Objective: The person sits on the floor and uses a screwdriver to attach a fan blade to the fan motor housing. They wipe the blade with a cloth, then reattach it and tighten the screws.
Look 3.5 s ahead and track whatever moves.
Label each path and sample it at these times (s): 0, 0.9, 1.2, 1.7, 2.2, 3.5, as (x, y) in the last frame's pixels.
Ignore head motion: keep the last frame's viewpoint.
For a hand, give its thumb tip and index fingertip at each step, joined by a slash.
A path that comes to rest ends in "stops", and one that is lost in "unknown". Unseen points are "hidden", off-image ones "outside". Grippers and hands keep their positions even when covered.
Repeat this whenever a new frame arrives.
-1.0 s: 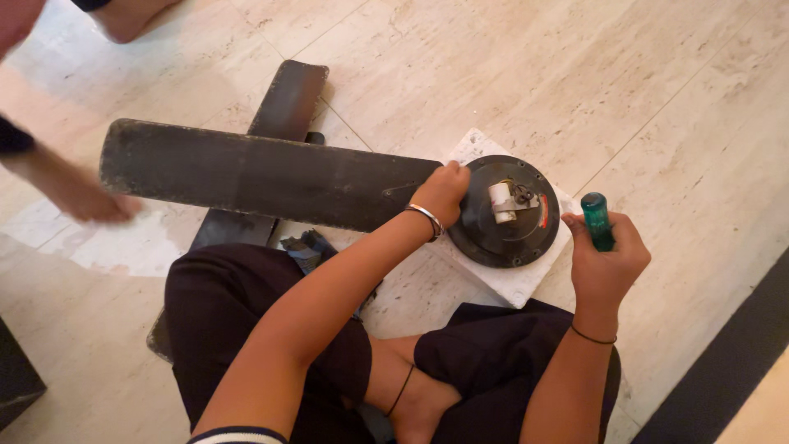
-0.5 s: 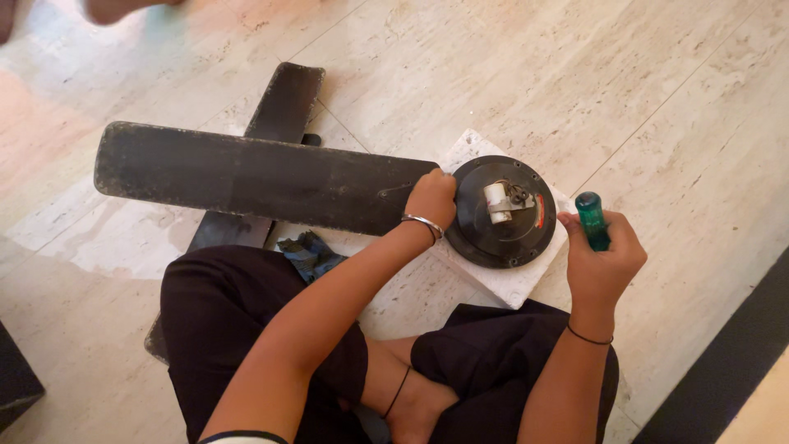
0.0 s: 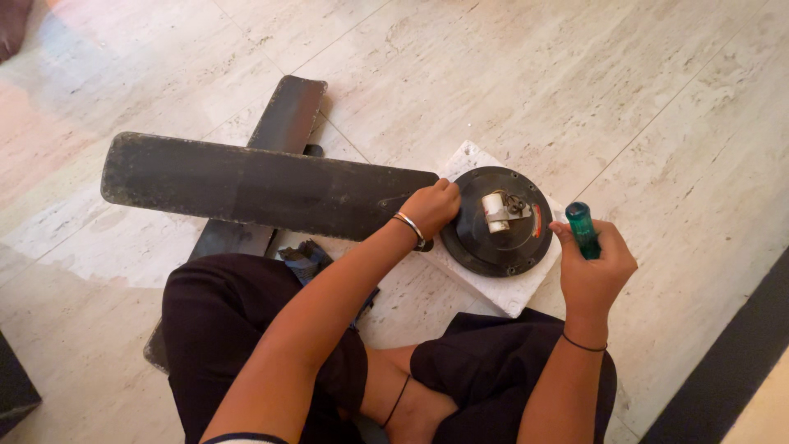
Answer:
green-handled screwdriver: (583, 232) (585, 231) (580, 230) (579, 229) (615, 228) (483, 218)
left hand: (447, 210)/(447, 206) (463, 197)/(445, 209) (461, 197)/(448, 210) (466, 197)/(444, 205) (398, 241)/(384, 255) (430, 253)/(424, 250)
right hand: (553, 221)/(575, 229) (553, 221)/(575, 229) (551, 220)/(574, 230) (551, 220)/(573, 229) (578, 229)/(591, 221) (455, 236)/(468, 211)

